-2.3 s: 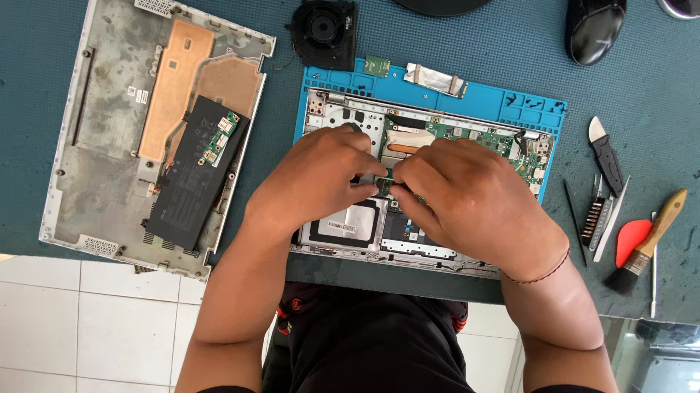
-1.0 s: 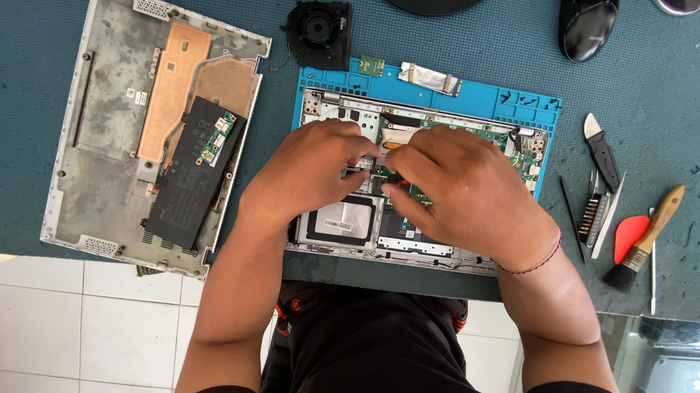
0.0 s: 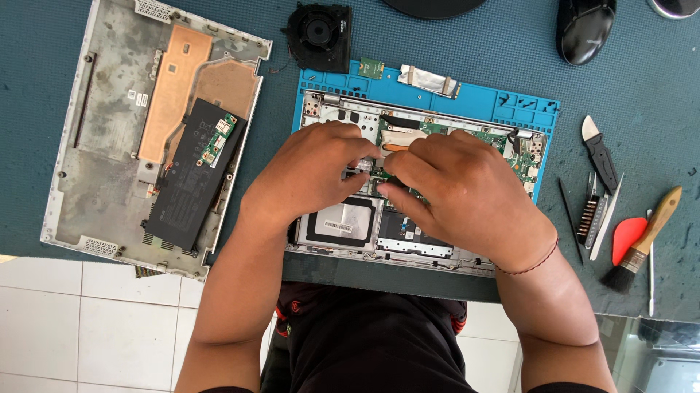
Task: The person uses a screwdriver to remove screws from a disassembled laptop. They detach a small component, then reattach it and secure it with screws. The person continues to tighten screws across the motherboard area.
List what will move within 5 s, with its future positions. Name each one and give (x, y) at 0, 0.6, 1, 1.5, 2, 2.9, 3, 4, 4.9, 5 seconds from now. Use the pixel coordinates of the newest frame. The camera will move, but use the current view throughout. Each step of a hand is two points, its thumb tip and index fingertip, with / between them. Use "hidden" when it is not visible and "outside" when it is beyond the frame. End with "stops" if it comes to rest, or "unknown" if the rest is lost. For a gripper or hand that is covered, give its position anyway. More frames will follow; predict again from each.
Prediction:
black and red screwdriver: (396, 180) (398, 179) (398, 178) (396, 179) (394, 180) (393, 180) (395, 180) (395, 180) (409, 180) (427, 176)
right hand: (382, 183)/(396, 171) (391, 176)/(399, 170) (390, 178)/(402, 168) (386, 180)/(400, 172) (385, 181)/(395, 169) (386, 183)/(387, 164) (384, 181)/(391, 165) (384, 184)/(388, 163) (399, 179)/(400, 165) (409, 180)/(416, 154)

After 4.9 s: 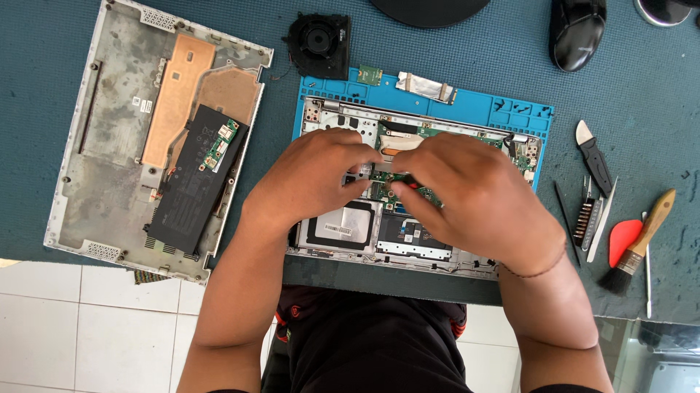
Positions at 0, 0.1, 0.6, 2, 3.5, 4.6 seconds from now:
black and red screwdriver: (407, 182) (424, 179) (479, 162) (472, 163) (687, 182) (653, 169)
left hand: (365, 182)/(381, 162) (371, 187)/(384, 164) (401, 193)/(406, 171) (415, 167)/(422, 165) (445, 93)/(452, 113) (421, 105)/(446, 76)
right hand: (397, 182)/(398, 168) (407, 183)/(413, 157) (495, 148)/(506, 148) (475, 159)/(489, 160) outside (692, 158)/outside

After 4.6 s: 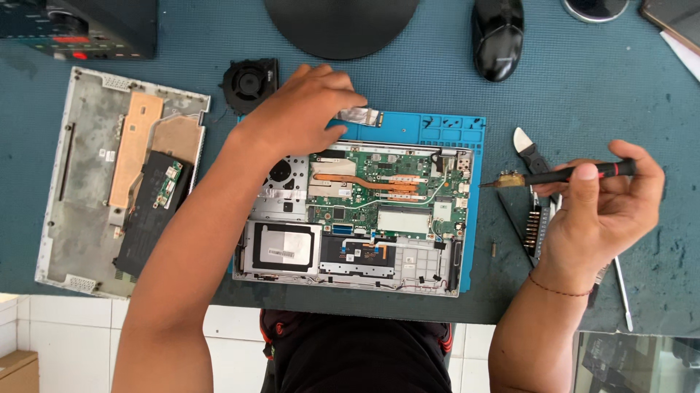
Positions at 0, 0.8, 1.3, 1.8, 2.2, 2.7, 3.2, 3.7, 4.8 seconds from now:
black and red screwdriver: (560, 175) (555, 175) (526, 182) (509, 183) (508, 186) (497, 186) (492, 186) (490, 188) (486, 187)
left hand: (345, 130)/(365, 101) (350, 127)/(362, 94) (429, 241)/(421, 202) (455, 248)/(450, 201) (461, 250)/(450, 201) (458, 252)/(451, 204) (459, 252)/(451, 204) (460, 250)/(451, 204) (464, 256)/(457, 207)
right hand: (589, 162)/(614, 151) (583, 159)/(605, 149) (538, 172)/(572, 154) (511, 177)/(535, 160) (500, 182)/(519, 166) (489, 184)/(505, 162) (488, 182)/(500, 162) (480, 183)/(495, 165) (476, 186)/(493, 168)

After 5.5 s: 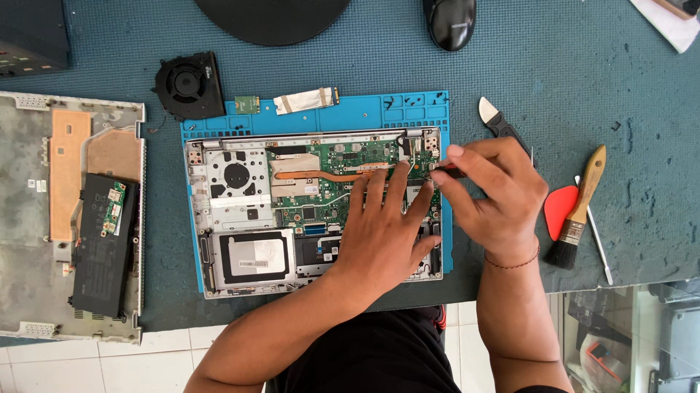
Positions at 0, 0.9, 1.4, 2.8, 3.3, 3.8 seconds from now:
right hand: (442, 167)/(451, 145) (450, 170)/(464, 141) (450, 167)/(462, 143) (451, 170)/(462, 140) (455, 160)/(461, 144) (459, 166)/(462, 158)

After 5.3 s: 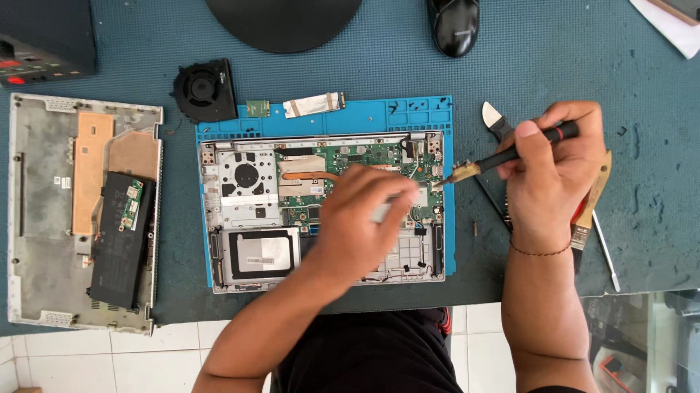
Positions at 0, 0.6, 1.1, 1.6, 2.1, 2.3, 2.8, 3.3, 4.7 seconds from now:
black and red screwdriver: (507, 155) (524, 148) (528, 145) (502, 136) (484, 132) (463, 141) (473, 142) (491, 139) (416, 123)
left hand: (415, 196)/(415, 188) (340, 114)/(352, 117) (325, 112)/(347, 109) (400, 196)/(380, 164) (373, 201)/(358, 167) (370, 196)/(354, 164) (343, 115)/(356, 122) (317, 116)/(327, 122) (362, 186)/(342, 142)
right hand: (529, 121)/(544, 127) (548, 116)/(565, 124) (552, 110)/(571, 123) (506, 121)/(544, 105) (496, 127)/(530, 99) (473, 140)/(505, 111) (484, 139)/(520, 111) (501, 136)/(540, 108) (419, 116)/(434, 88)

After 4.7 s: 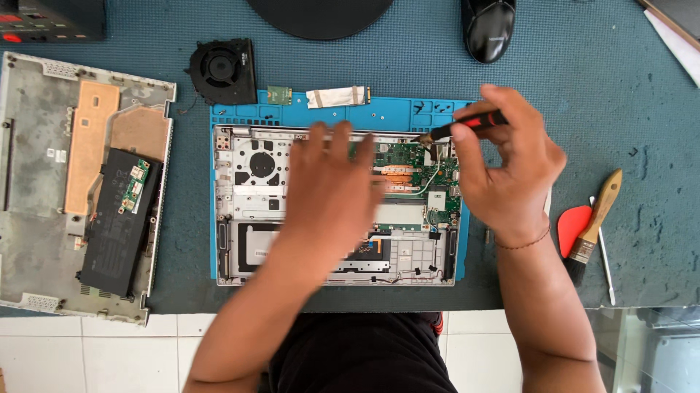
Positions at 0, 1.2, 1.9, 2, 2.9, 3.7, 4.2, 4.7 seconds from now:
black and red screwdriver: (459, 127) (436, 123) (429, 124) (431, 123) (423, 128) stops
left hand: (385, 185)/(368, 138) (419, 205)/(400, 148) (430, 217)/(410, 156) (441, 226)/(418, 169) (437, 239)/(411, 189) (436, 237)/(411, 190) (435, 238)/(411, 189) (419, 213)/(387, 171)
right hand: (462, 119)/(486, 92) (436, 120)/(452, 92) (416, 114)/(431, 100) (420, 115)/(435, 95) (408, 124)/(419, 102) (421, 131)/(418, 101) (420, 133)/(415, 105) (420, 130)/(423, 95)

